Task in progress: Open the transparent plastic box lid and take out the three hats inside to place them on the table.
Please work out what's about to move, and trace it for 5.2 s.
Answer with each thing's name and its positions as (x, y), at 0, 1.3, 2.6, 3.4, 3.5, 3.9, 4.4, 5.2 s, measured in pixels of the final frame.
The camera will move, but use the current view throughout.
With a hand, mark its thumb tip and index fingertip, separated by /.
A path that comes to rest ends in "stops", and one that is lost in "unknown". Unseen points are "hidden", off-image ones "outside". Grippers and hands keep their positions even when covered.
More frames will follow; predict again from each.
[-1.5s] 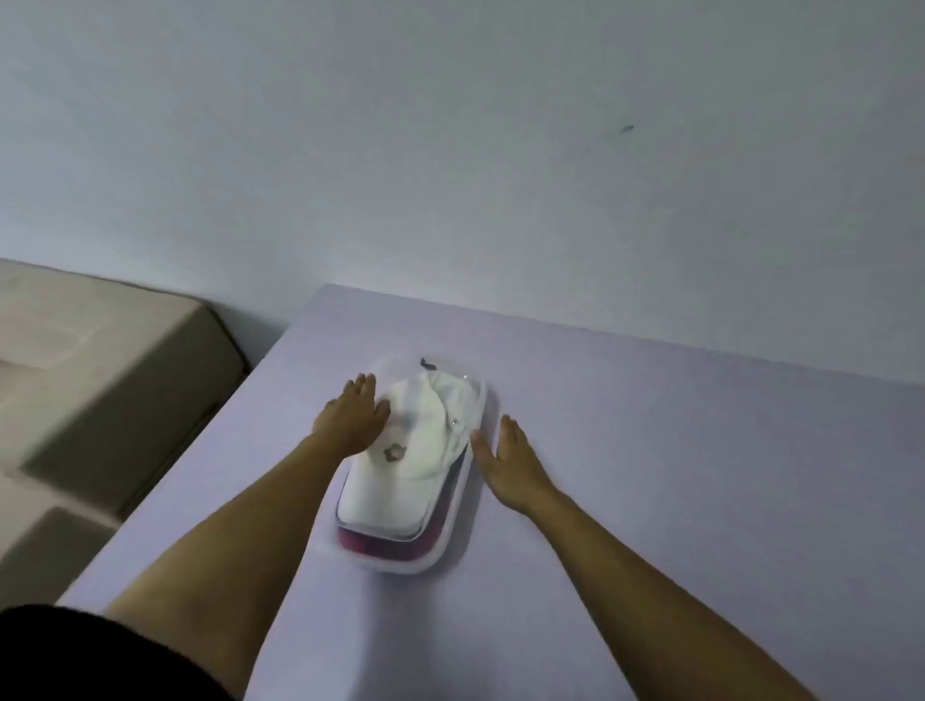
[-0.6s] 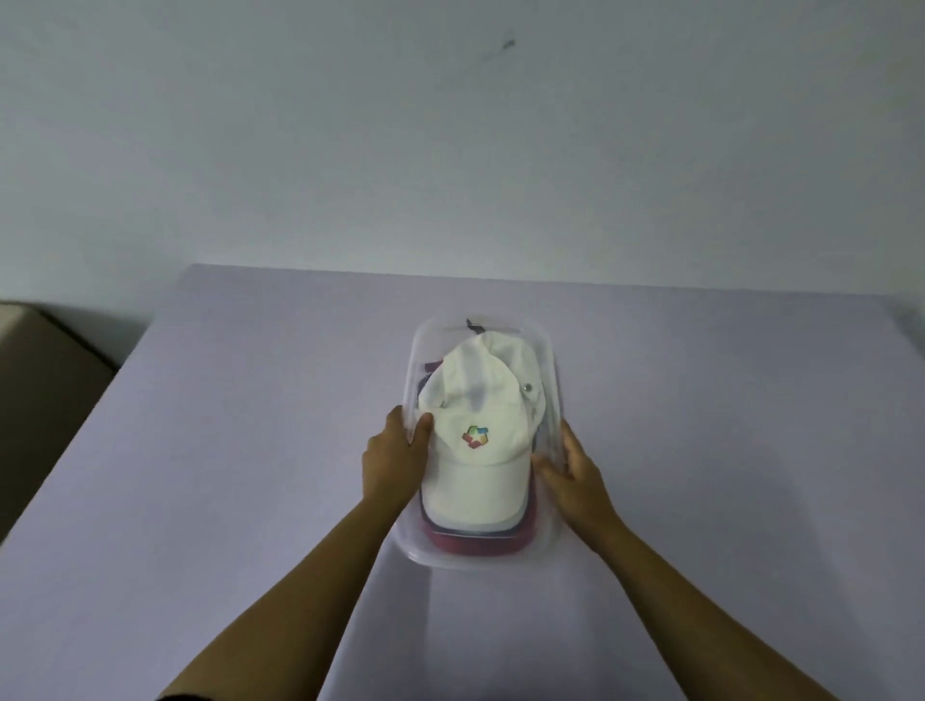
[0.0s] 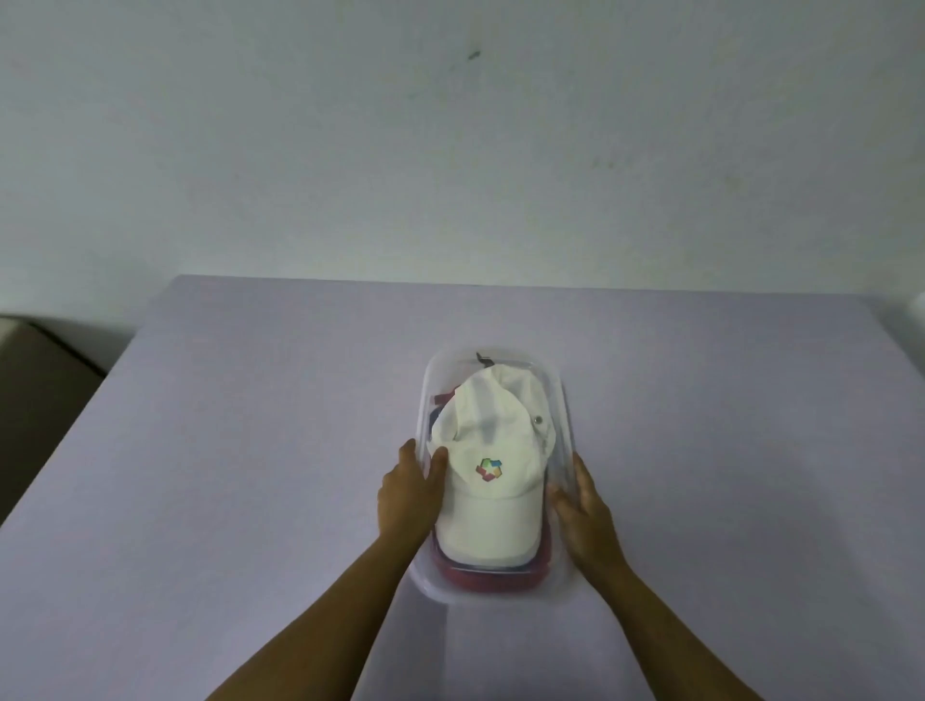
transparent plastic lid: (493, 471) (492, 472) (311, 444) (351, 480) stops
white cap with colorful logo: (491, 463) (491, 462) (491, 462) (491, 462) (491, 462) (491, 462) (487, 460) (646, 394)
left hand: (443, 447)/(418, 440) (439, 522)/(405, 565) (238, 517)/(232, 492) (289, 543)/(276, 532) (289, 547)/(277, 540) (329, 497)/(295, 471) (428, 427)/(422, 411) (414, 442)/(408, 412)
right hand: (549, 486)/(572, 454) (546, 476)/(575, 452) (561, 497)/(572, 457) (559, 499)/(570, 457) (560, 499)/(571, 456) (556, 498)/(574, 458) (523, 427)/(528, 425) (685, 372)/(677, 366)

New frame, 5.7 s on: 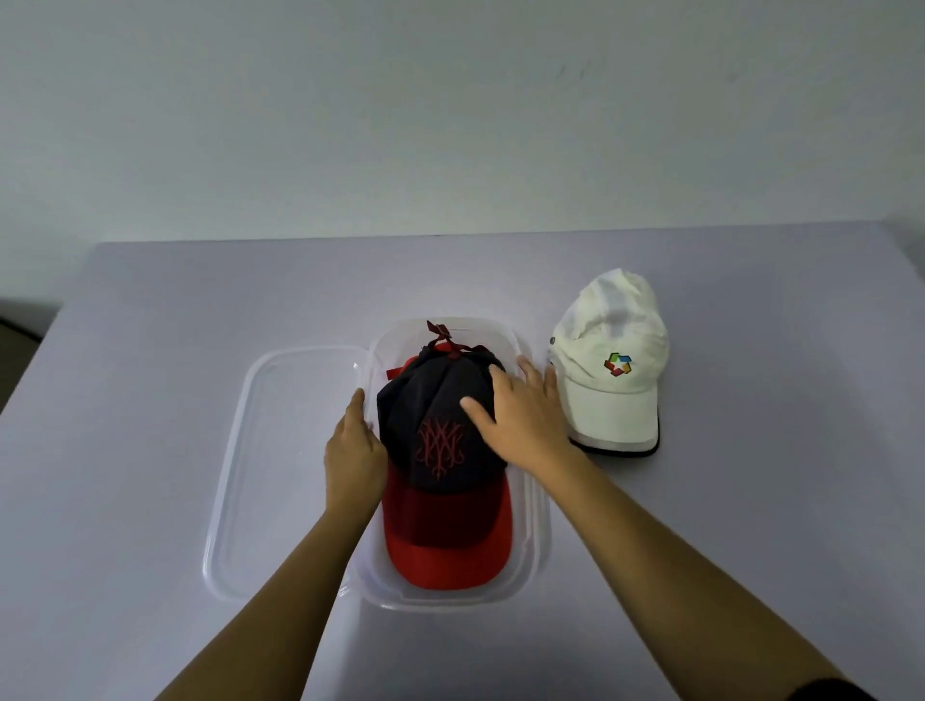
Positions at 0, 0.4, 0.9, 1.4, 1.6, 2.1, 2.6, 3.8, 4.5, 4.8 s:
black cap with maroon brim: (442, 442) (438, 433) (657, 482) (633, 510) (629, 524) (629, 524) (629, 524) (629, 524) (651, 541) (645, 547)
red cap with black patch: (448, 567) (448, 567) (448, 567) (448, 567) (448, 567) (454, 456) (545, 378) (784, 387) (793, 389) (793, 389)
left hand: (360, 424)/(354, 391) (384, 388)/(363, 361) (647, 436)/(621, 393) (607, 453)/(594, 405) (494, 414)/(478, 374) (436, 419)/(406, 387) (518, 328)/(472, 264) (791, 355)/(746, 321) (638, 506)/(614, 462) (643, 506)/(610, 466)
right hand: (469, 396)/(488, 372) (435, 402)/(456, 348) (701, 435)/(735, 375) (677, 458)/(703, 416) (594, 432)/(597, 395) (474, 425)/(487, 377) (579, 341)/(621, 257) (820, 367)/(844, 320) (709, 566)/(708, 513) (692, 545)/(703, 489)

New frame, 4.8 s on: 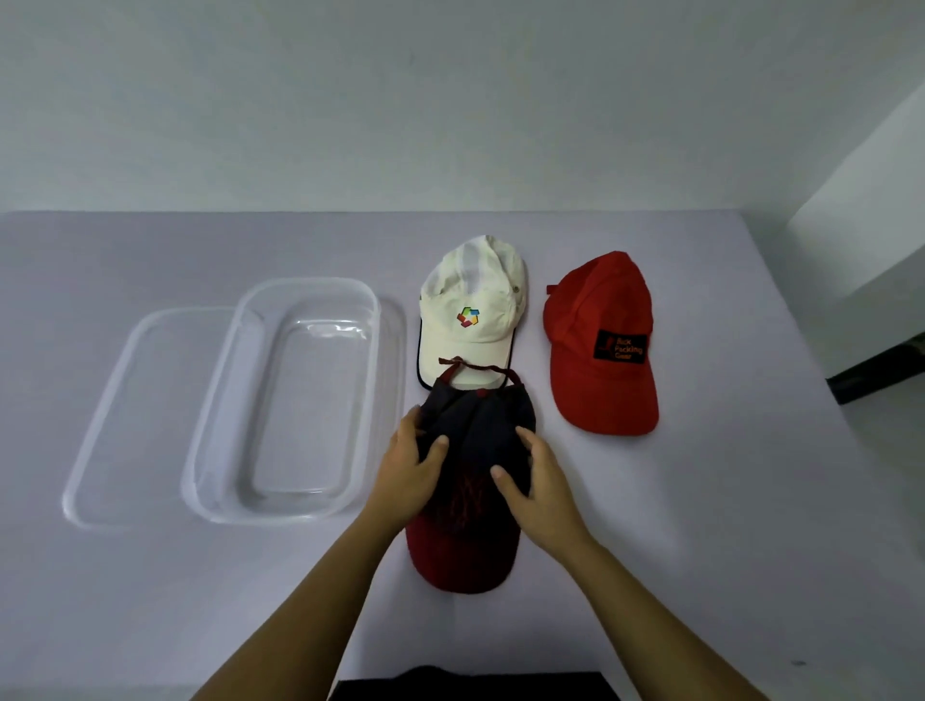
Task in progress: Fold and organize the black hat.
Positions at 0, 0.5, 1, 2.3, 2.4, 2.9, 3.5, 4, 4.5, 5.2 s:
black cap with maroon brim: (468, 480) (480, 485) (477, 480) (489, 468) (488, 472) (479, 480) (484, 479) (488, 478) (488, 476) (479, 467)
left hand: (449, 435)/(433, 405) (480, 434)/(469, 440) (450, 405)/(465, 413) (443, 388)/(449, 409) (440, 389)/(445, 411) (439, 388)/(443, 406) (435, 391)/(437, 405) (419, 444)/(419, 410) (453, 554)/(437, 461) (449, 537)/(429, 478)
right hand: (489, 469)/(514, 426) (508, 462)/(504, 437) (507, 439)/(517, 430) (525, 408)/(532, 426) (529, 409)/(536, 429) (523, 422)/(526, 431) (541, 402)/(542, 424) (567, 448)/(577, 417) (509, 565)/(543, 483) (511, 532)/(528, 480)

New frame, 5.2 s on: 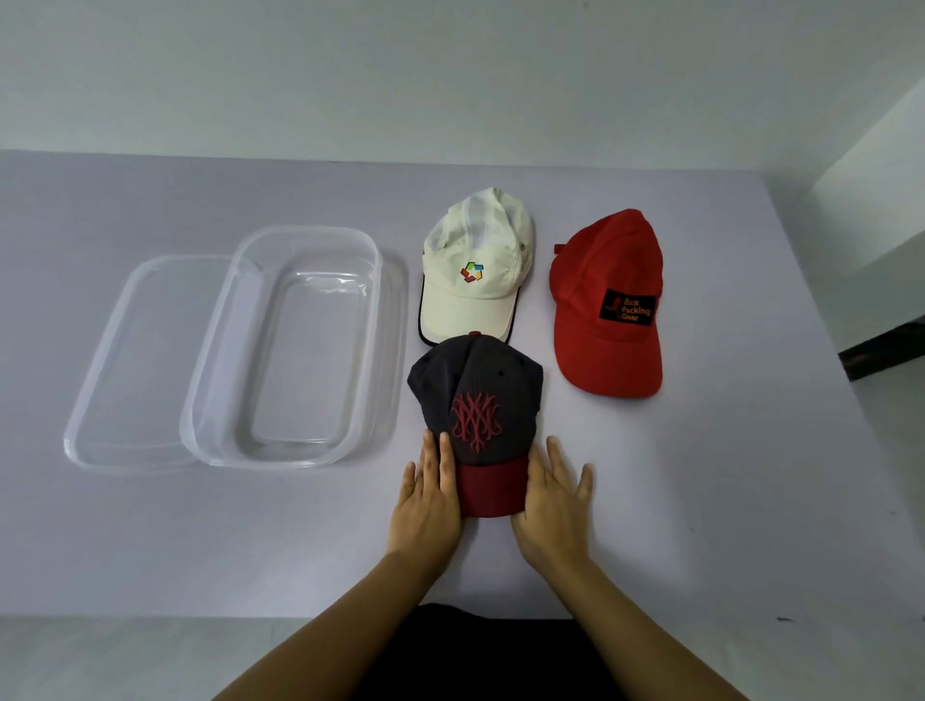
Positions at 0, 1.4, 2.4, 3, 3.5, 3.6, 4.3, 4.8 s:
black cap with maroon brim: (478, 422) (479, 430) (485, 425) (475, 428) (481, 431) (481, 431) (477, 439) (483, 452)
left hand: (446, 488)/(428, 431) (423, 498)/(412, 428) (442, 346)/(449, 375) (476, 346)/(472, 366) (466, 334)/(457, 366) (464, 334)/(453, 369) (435, 337)/(428, 365) (491, 299)/(494, 295)
right hand: (508, 486)/(527, 437) (553, 515)/(547, 440) (534, 374)/(534, 385) (516, 355)/(513, 368) (517, 354)/(516, 365) (517, 354)/(518, 365) (514, 357)/(517, 368) (562, 300)/(559, 290)

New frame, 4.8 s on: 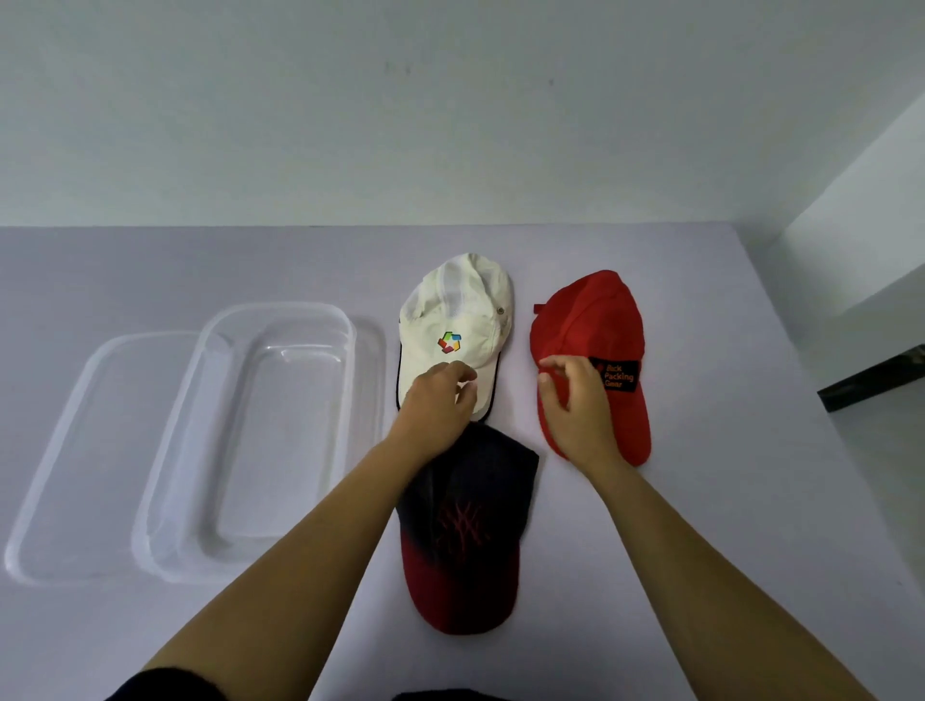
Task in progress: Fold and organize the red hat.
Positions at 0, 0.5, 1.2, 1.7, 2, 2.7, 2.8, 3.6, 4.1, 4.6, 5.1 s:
red cap with black patch: (594, 361) (596, 368) (616, 384) (627, 406) (623, 414) (617, 411) (621, 412) (618, 414) (613, 413) (620, 411) (603, 411)
left hand: (470, 379)/(472, 371) (586, 357)/(568, 313) (634, 360)/(631, 346) (650, 332)/(624, 322) (620, 323)/(612, 345) (612, 298)/(599, 327) (608, 302)/(593, 332) (625, 330)/(620, 345) (573, 354)/(577, 360) (592, 451)/(586, 388) (593, 481)/(570, 421)
right hand: (543, 375)/(540, 364) (600, 422)/(644, 370) (658, 361)/(691, 319) (687, 331)/(662, 343) (684, 331)/(666, 372) (688, 319)/(679, 369) (680, 317)/(692, 367) (656, 338)/(657, 361) (665, 336)/(657, 345) (680, 452)/(682, 399) (637, 498)/(660, 447)

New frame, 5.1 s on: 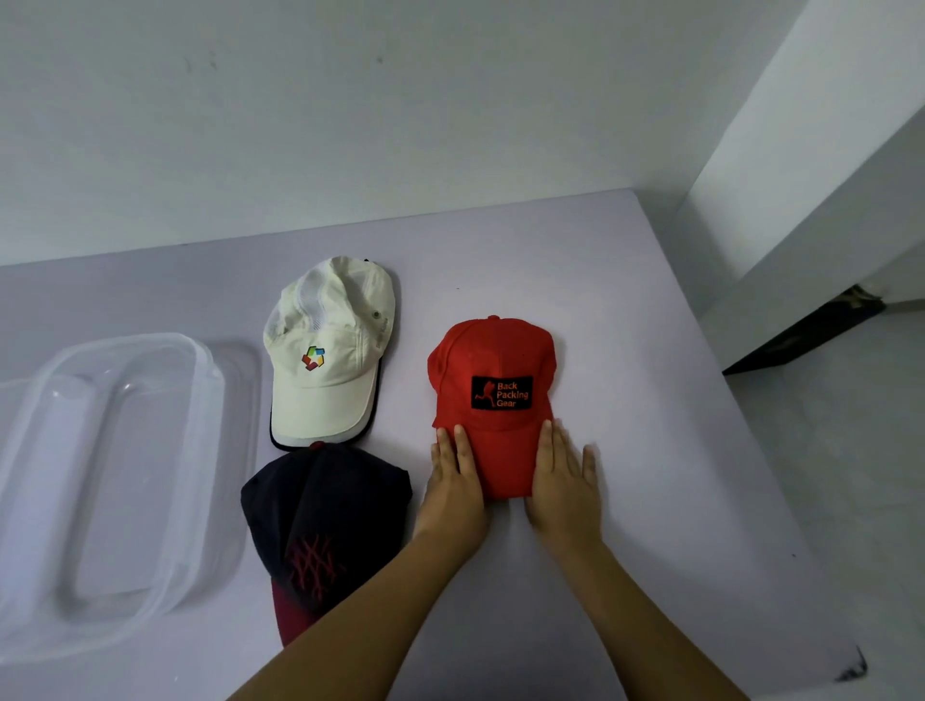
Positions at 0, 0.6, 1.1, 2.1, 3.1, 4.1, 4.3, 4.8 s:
left hand: (474, 485)/(446, 424) (477, 473)/(449, 429) (474, 474)/(439, 423) (483, 502)/(453, 430) (434, 371)/(418, 351) (393, 320)/(400, 302) (317, 306)/(324, 283) (299, 325)/(289, 282)
right hand: (528, 494)/(549, 438) (535, 459)/(530, 435) (538, 483)/(547, 446) (542, 467)/(555, 418) (583, 421)/(580, 387) (520, 332)/(526, 303) (440, 324)/(434, 303) (308, 404)/(367, 332)

